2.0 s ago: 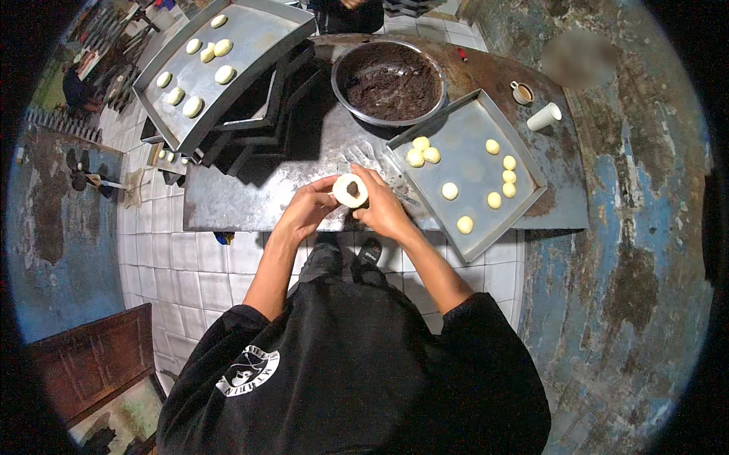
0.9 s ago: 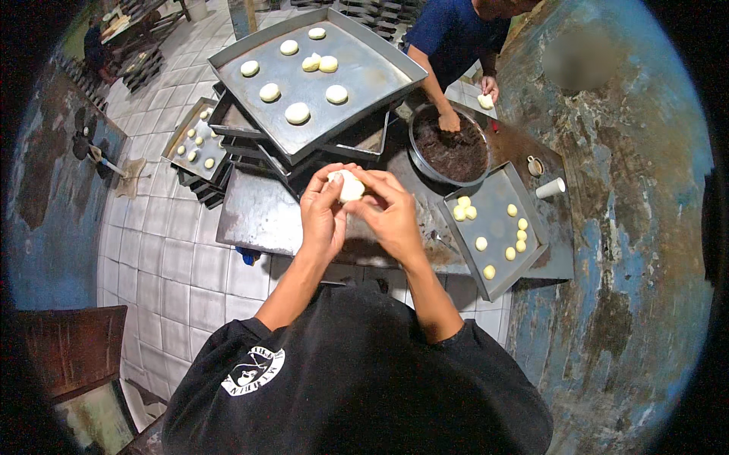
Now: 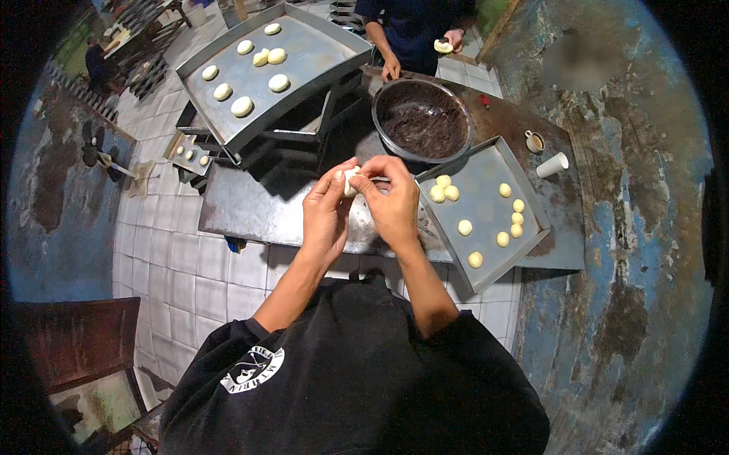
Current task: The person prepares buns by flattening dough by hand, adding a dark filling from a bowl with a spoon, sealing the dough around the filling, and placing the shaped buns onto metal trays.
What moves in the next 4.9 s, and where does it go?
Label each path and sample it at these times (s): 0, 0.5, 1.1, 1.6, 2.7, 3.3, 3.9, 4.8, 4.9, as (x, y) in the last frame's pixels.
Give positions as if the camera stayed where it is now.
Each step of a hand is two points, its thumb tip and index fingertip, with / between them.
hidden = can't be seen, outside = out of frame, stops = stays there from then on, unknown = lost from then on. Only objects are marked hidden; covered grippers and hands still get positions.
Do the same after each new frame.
pale dough bun: (351, 182) (335, 177) (321, 53) hidden (319, 52) stops
pale dough bun: (261, 57) (261, 57) (261, 57) (261, 57) (348, 140) (375, 217) (363, 174) (395, 179) (398, 180)
small metal spoon: hidden hidden hidden hidden hidden (411, 221) (420, 142) (408, 195) (418, 215)
left hand: (337, 172)/(351, 164) (319, 151)/(330, 163) (208, 121)/(220, 115) (156, 159)/(160, 154) (339, 130)/(344, 128) (356, 203)/(370, 205) (348, 168)/(356, 168) (381, 165)/(393, 161) (378, 166)/(395, 162)
right hand: (357, 177)/(362, 167) (334, 183)/(335, 170) (308, 63)/(310, 40) (300, 56)/(307, 39) (355, 141)/(350, 138) (412, 227)/(419, 222) (427, 150)/(424, 143) (412, 211)/(417, 212) (418, 225)/(420, 228)

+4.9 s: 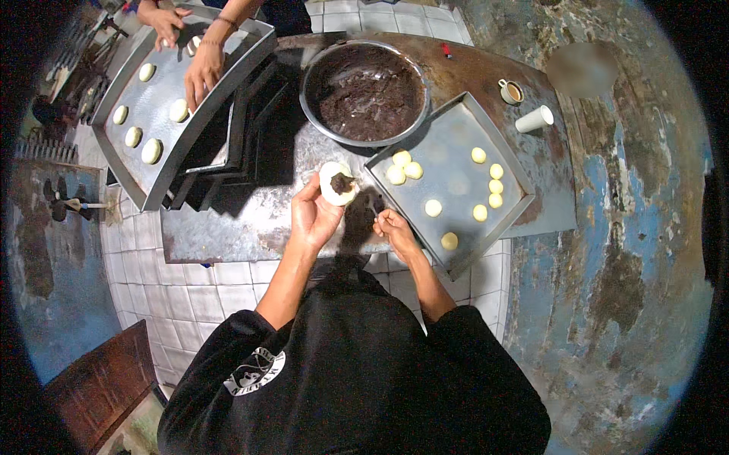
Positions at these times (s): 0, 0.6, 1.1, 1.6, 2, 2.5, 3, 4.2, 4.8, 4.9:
pale dough bun: (337, 183) (348, 218) (278, 234) (212, 235) (255, 215) (294, 214) hidden (163, 84) stops
left hand: (309, 174)/(329, 164) (336, 243)/(340, 210) (242, 246)/(265, 228) (168, 249)/(177, 238) (219, 233)/(233, 213) (262, 222)/(275, 210) (163, 214)/(196, 204) (103, 254)/(106, 248) (103, 240)/(106, 234) (104, 247)/(107, 241)
right hand: (376, 218)/(378, 222) (353, 243)/(354, 207) (287, 252)/(283, 238) (198, 264)/(196, 249) (237, 244)/(234, 225) (281, 227)/(287, 220) (195, 220)/(197, 192) (162, 77)/(180, 59) (169, 120)/(171, 107) (165, 92)/(177, 95)

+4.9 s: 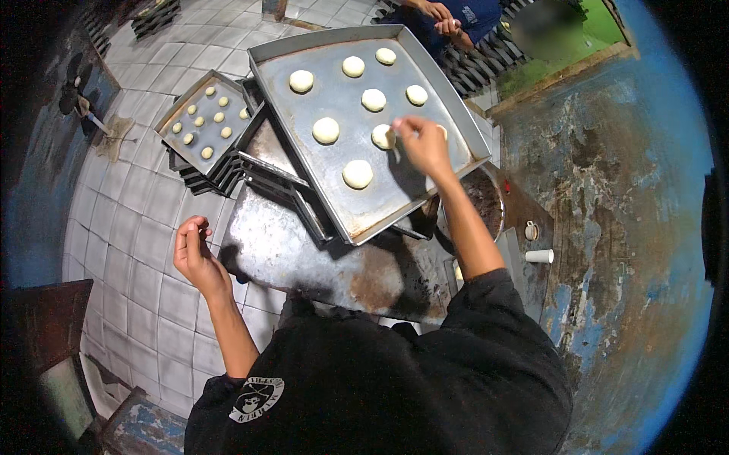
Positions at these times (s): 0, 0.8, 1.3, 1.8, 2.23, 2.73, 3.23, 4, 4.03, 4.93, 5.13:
pale dough bun: (472, 275) (472, 275) (472, 275) (472, 275) (472, 275) (472, 275) (472, 275) (477, 295) (479, 296) (437, 301) (412, 287)
left hand: (190, 225)/(198, 220) (175, 233)/(183, 226) (175, 226)/(182, 221) (164, 238)/(172, 233) (168, 227)/(176, 220) (194, 216)/(204, 211) (238, 211)/(247, 201) (461, 301)/(458, 302) (465, 303)/(461, 302) (429, 286)/(435, 285) (411, 268)/(412, 272)
right hand: (396, 123)/(394, 131) (353, 175)/(354, 153) (371, 148)/(374, 123) (369, 154)/(373, 126) (389, 153)/(393, 138) (430, 236)/(426, 227) (451, 314)/(449, 311) (479, 293)/(477, 292) (482, 297)/(479, 295) (430, 300)/(435, 297) (439, 301)/(442, 298)

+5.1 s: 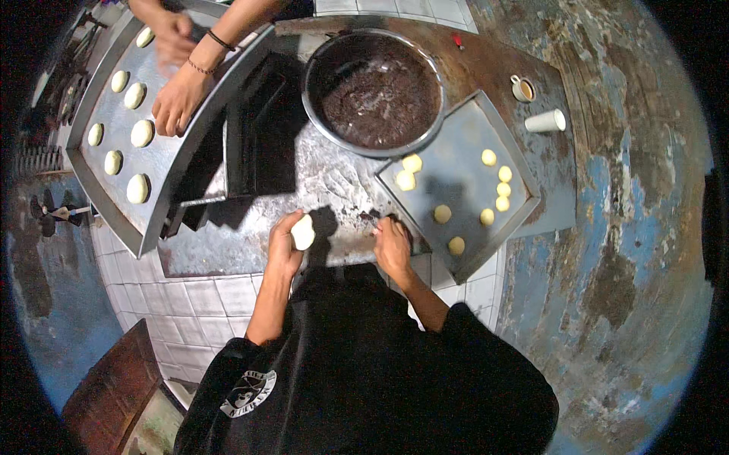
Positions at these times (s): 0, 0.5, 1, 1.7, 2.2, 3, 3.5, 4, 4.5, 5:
pale dough bun: (303, 232) (278, 210) (324, 177) (354, 244) (345, 253) (222, 265) (212, 252) (262, 266) (230, 271) (192, 229)
small metal spoon: (370, 218) (365, 119) (336, 177) hidden hidden hidden hidden hidden hidden hidden
left hand: (294, 210)/(302, 212) (259, 195)/(275, 195) (294, 161)/(316, 157) (331, 218)/(354, 219) (337, 262)/(331, 229) (207, 246)/(219, 235) (195, 244)/(208, 230) (238, 251)/(254, 240) (202, 262)/(223, 246) (124, 277)/(125, 265)
right hand: (376, 228)/(380, 222) (364, 125)/(367, 122) (347, 187)/(353, 182) (371, 220)/(343, 220) (357, 258)/(358, 240) (235, 272)/(227, 258) (222, 256)/(214, 238) (259, 262)/(263, 251) (225, 269)/(223, 240) (155, 181)/(134, 167)

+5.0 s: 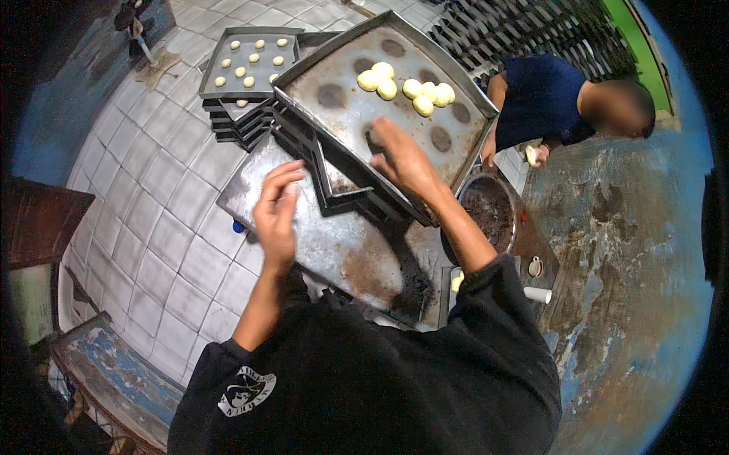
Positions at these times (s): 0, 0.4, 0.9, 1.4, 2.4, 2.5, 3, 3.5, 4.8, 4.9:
pale dough bun: (406, 224) (392, 185) (374, 142) stops
pale dough bun: (423, 106) (423, 106) (424, 104) (472, 267) (403, 285) (409, 275) (423, 246) (448, 283) (448, 297) (442, 291)
small metal spoon: hidden hidden hidden hidden (435, 277) (451, 268) (446, 229) (444, 288) hidden hidden
left hand: (293, 186)/(304, 177) (214, 181)/(219, 176) (258, 167)/(263, 163) (458, 253)/(457, 248) (402, 260)/(402, 271) (406, 252)/(407, 262) (418, 229)/(422, 234) (444, 265)/(452, 267) (446, 287)/(446, 271) (446, 281)/(448, 274)
right hand: (380, 154)/(380, 124) (339, 123)/(343, 93) (421, 111)/(425, 108) (483, 266)/(474, 263) (440, 293)/(444, 289) (461, 267)/(464, 263) (456, 241)/(456, 239) (445, 303)/(448, 306) (448, 313)/(458, 299) (445, 307)/(452, 296)

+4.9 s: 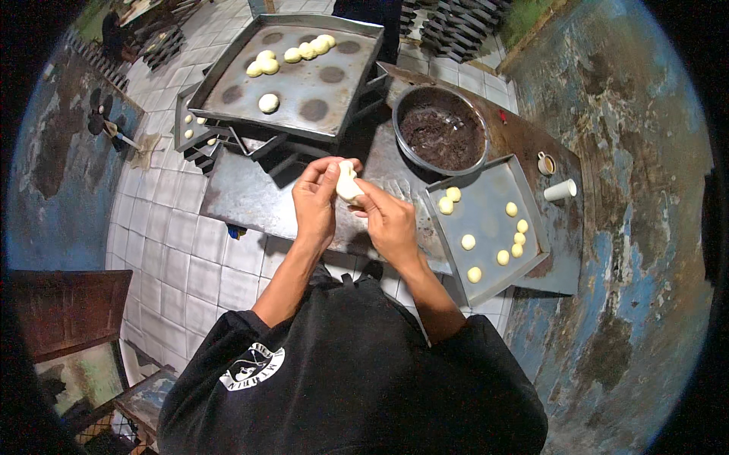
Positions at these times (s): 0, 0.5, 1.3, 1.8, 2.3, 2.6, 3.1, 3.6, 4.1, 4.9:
pale dough bun: (347, 182) (297, 156) (298, 146) (302, 154) (307, 107) (325, 103) stops
pale dough bun: (270, 66) (270, 66) (270, 66) (270, 66) (270, 66) (270, 66) (272, 65) (271, 84) (286, 157) (218, 179)
left hand: (336, 166)/(343, 162) (293, 147)/(300, 137) (285, 128)/(302, 130) (296, 128)/(309, 135) (234, 136)/(250, 126) (188, 181)/(194, 177) (171, 195)/(175, 191) (217, 133)/(228, 132) (280, 160)/(287, 153) (205, 178)/(215, 171)
right hand: (361, 199)/(361, 183) (306, 162)/(307, 146) (302, 141)/(305, 132) (297, 151)/(300, 139) (301, 123)/(305, 105) (318, 88)/(327, 83) (281, 74)/(287, 63) (276, 87)/(277, 90) (298, 132)/(296, 153) (304, 94)/(322, 77)

